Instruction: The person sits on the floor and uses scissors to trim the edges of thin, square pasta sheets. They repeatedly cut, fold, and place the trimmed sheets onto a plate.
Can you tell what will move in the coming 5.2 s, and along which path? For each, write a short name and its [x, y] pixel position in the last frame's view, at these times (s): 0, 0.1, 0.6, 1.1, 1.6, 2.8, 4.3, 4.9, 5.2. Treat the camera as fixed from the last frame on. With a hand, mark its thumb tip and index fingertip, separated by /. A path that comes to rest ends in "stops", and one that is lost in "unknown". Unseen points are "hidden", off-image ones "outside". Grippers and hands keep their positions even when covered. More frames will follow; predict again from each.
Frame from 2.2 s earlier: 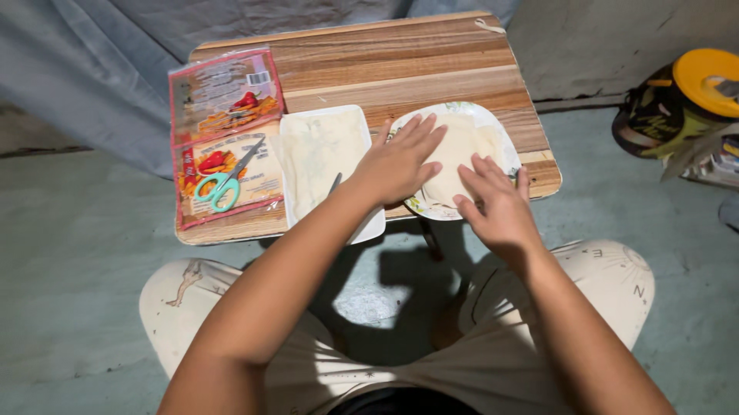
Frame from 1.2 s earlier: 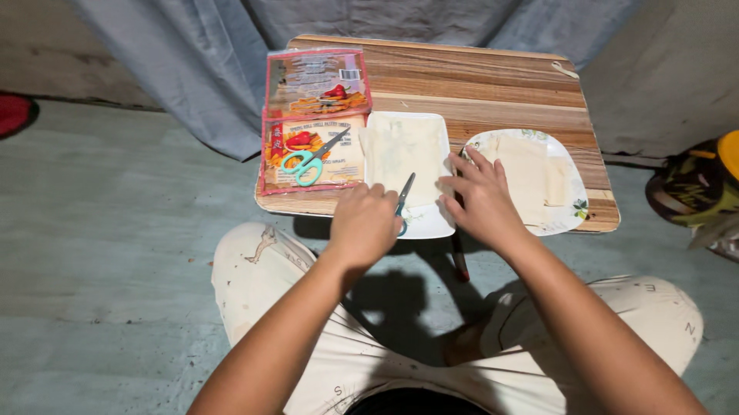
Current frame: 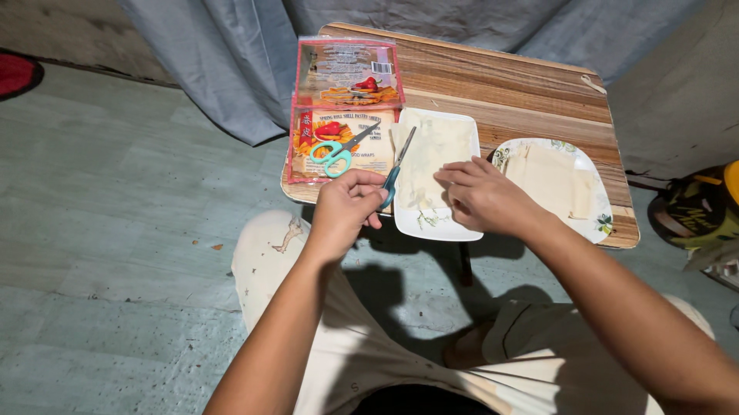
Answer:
dark blue-handled scissors: [395, 172] [393, 171] [392, 172] [396, 190] [419, 211] [456, 236] stops
thin pale pastry sheet: [434, 158] [434, 158] [433, 158] [434, 157] [432, 146] [483, 130] [609, 207] [626, 202] [638, 206]
left hand: [384, 195]/[384, 184] [382, 194]/[382, 184] [383, 197]/[383, 186] [388, 211]/[389, 196] [408, 223]/[406, 212] [448, 199]/[427, 126] [546, 209]/[535, 175] [536, 202]/[529, 186] [560, 223]/[551, 186]
right hand: [456, 208]/[459, 203] [459, 210]/[459, 203] [455, 197]/[451, 191] [452, 160]/[453, 157] [461, 120]/[463, 116] [542, 73]/[552, 81] outside outside outside

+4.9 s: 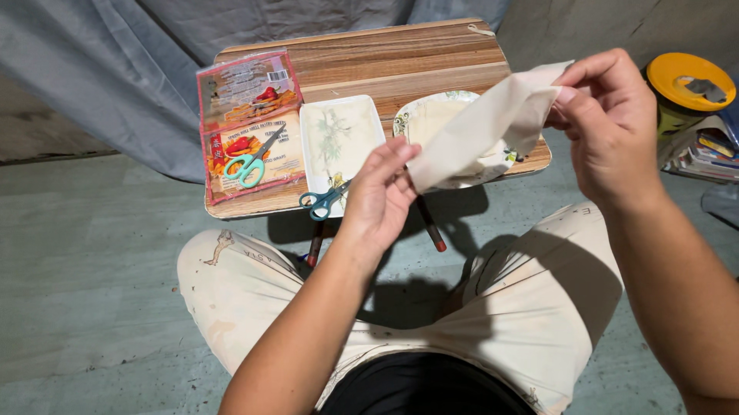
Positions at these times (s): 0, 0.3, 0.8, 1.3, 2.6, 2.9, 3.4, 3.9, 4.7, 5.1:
thin pale pastry sheet: [485, 127] [490, 127] [462, 141] [447, 156] [442, 139] [441, 141] [450, 162] [444, 204] [437, 196] [437, 198]
left hand: [406, 151]/[407, 140] [424, 161]/[412, 132] [410, 153]/[408, 125] [393, 162]/[405, 125] [382, 144]/[381, 128] [378, 144]/[375, 131] [390, 167]/[392, 143] [446, 175]/[443, 140] [429, 186]/[439, 159] [431, 177]/[429, 164]
right hand: [563, 91]/[571, 90] [568, 88]/[577, 81] [524, 124]/[529, 101] [497, 161]/[487, 135] [502, 134]/[501, 118] [502, 124]/[504, 112] [492, 126]/[490, 120] [454, 162]/[452, 152] [465, 170]/[465, 149] [473, 157]/[472, 131]

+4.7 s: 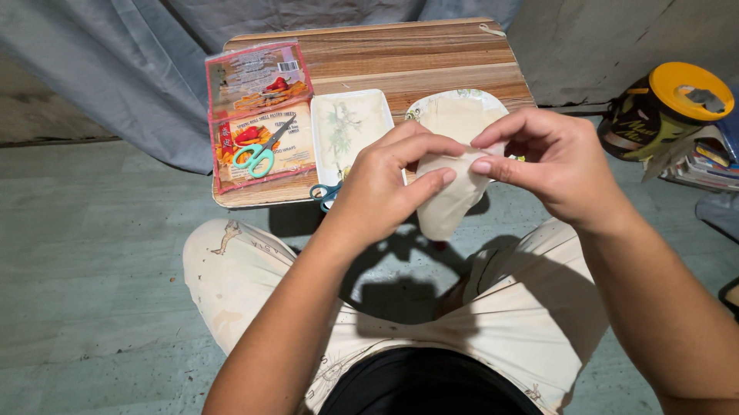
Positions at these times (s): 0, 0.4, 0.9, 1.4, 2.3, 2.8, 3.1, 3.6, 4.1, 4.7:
thin pale pastry sheet: [453, 190] [452, 192] [446, 188] [436, 184] [442, 180] [435, 177] [441, 177] [442, 181] [438, 179] [431, 179]
left hand: [446, 179]/[457, 152] [448, 170]/[446, 157] [450, 161]/[446, 151] [440, 151]/[437, 146] [445, 146]/[441, 142] [440, 138]/[433, 136] [446, 143]/[441, 141] [447, 145]/[445, 142] [444, 139]/[440, 138] [440, 136]/[434, 136]
right hand: [481, 165]/[482, 143] [490, 152]/[489, 125] [487, 152]/[495, 143] [483, 145]/[491, 125] [489, 137]/[495, 112] [484, 142]/[494, 112] [487, 137]/[496, 109] [487, 136]/[494, 108] [483, 134]/[492, 108] [470, 152]/[490, 108]

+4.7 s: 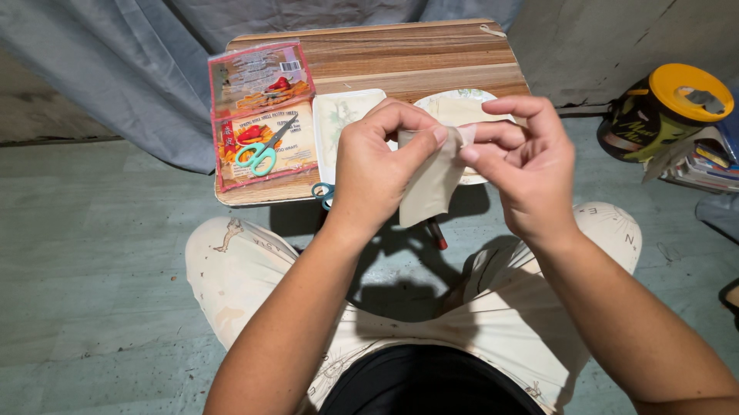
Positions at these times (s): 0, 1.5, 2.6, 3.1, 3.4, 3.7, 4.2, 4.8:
thin pale pastry sheet: [432, 176] [446, 164] [451, 160] [452, 152] [455, 152] [454, 154] [451, 164] [472, 122]
left hand: [441, 134]/[435, 133] [448, 144]/[427, 86] [426, 135]/[440, 124] [437, 154]/[442, 92] [439, 163]/[437, 77] [440, 169]/[433, 77] [435, 142]/[414, 76] [447, 154]/[419, 84]
right hand: [470, 149]/[490, 106] [469, 158]/[469, 141] [465, 161]/[487, 83] [472, 151]/[470, 120] [459, 170]/[458, 132] [462, 178]/[459, 131] [463, 192]/[442, 136] [475, 152]/[480, 73]

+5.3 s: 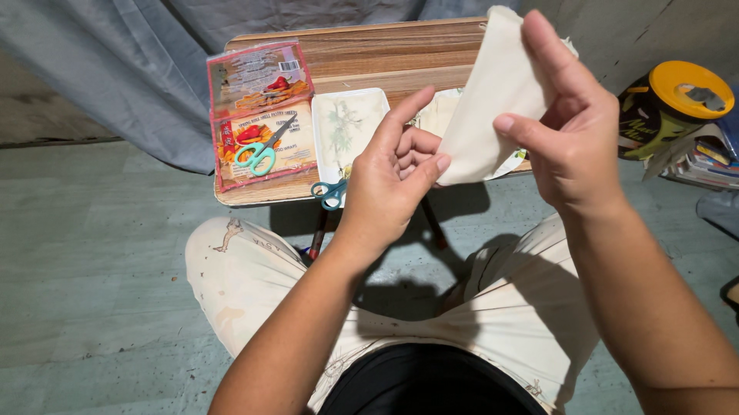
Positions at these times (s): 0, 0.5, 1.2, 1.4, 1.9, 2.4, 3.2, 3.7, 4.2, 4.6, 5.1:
dark blue-handled scissors: [335, 190] [335, 190] [335, 190] [335, 190] [335, 190] [346, 183] [347, 171] [387, 189] [384, 195] [377, 198] [376, 186]
thin pale pastry sheet: [497, 101] [507, 97] [456, 167] [451, 168] [439, 181] [445, 163] [454, 140] [464, 128] [468, 117] [460, 118] [448, 125]
left hand: [447, 161]/[429, 91] [435, 170]/[433, 134] [440, 161]/[453, 134] [432, 164]/[442, 123] [394, 169]/[404, 138] [335, 198]/[329, 191] [341, 194]/[337, 171] [409, 227]/[426, 215] [398, 234]/[456, 232] [392, 239]/[452, 238] [404, 227]/[457, 224]
right hand: [500, 123]/[533, 31] [508, 129]/[558, 17] [472, 163]/[479, 94] [478, 171]/[479, 112] [454, 188]/[446, 157] [453, 177]/[451, 130] [451, 161]/[471, 106] [464, 144]/[493, 88] [469, 134]/[499, 77] [461, 139]/[489, 83] [452, 152]/[475, 89]

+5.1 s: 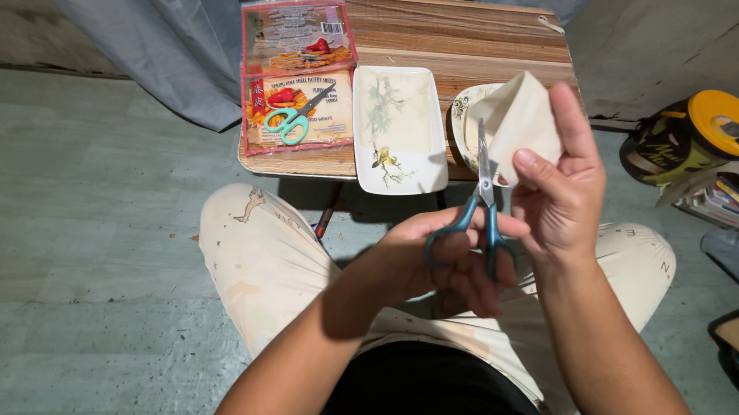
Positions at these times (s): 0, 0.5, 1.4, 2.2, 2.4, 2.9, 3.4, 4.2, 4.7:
dark blue-handled scissors: [485, 191] [480, 193] [475, 199] [478, 196] [483, 197] [492, 200] [495, 196] [494, 199] [501, 209]
thin pale pastry sheet: [517, 124] [519, 130] [519, 131] [508, 147] [511, 148] [518, 149] [516, 151] [516, 153] [525, 161]
left hand: [466, 233]/[512, 235] [458, 238]/[502, 233] [452, 247]/[483, 240] [457, 246]/[495, 236] [458, 245]/[493, 236] [466, 252]/[491, 240] [462, 242]/[497, 233] [466, 253]/[490, 239] [475, 258]/[499, 249]
right hand: [519, 155]/[555, 89] [520, 160]/[553, 91] [521, 162]/[555, 93] [504, 184]/[534, 112] [507, 183]/[539, 111] [512, 183]/[547, 111] [504, 196]/[538, 117] [524, 187]/[545, 121] [533, 182]/[550, 125]

